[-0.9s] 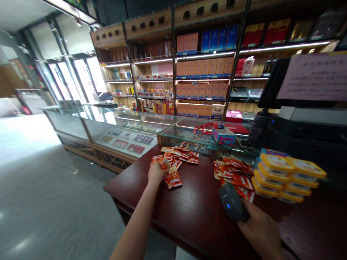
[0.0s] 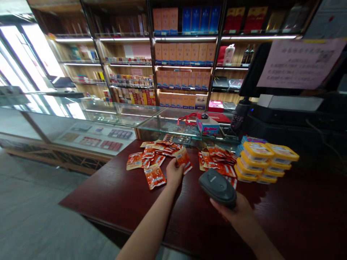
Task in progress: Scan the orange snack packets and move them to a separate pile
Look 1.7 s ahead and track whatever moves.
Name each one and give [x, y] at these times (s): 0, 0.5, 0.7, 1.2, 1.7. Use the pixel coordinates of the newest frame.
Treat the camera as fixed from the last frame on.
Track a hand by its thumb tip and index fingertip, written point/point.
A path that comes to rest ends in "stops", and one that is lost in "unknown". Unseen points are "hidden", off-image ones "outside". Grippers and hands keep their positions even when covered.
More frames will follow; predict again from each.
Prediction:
dark gray barcode scanner: [217, 188] [222, 192] [222, 192] [224, 191] [233, 185]
orange snack packet: [183, 160] [189, 158] [199, 155] [205, 153] [205, 154]
left hand: [184, 165]/[183, 159] [188, 161]/[188, 161] [198, 157]/[197, 159] [209, 158]/[203, 160] [197, 165]/[195, 170]
right hand: [211, 197]/[211, 195] [230, 200]/[226, 189] [231, 200]/[227, 189] [233, 200]/[230, 189] [238, 195]/[236, 184]

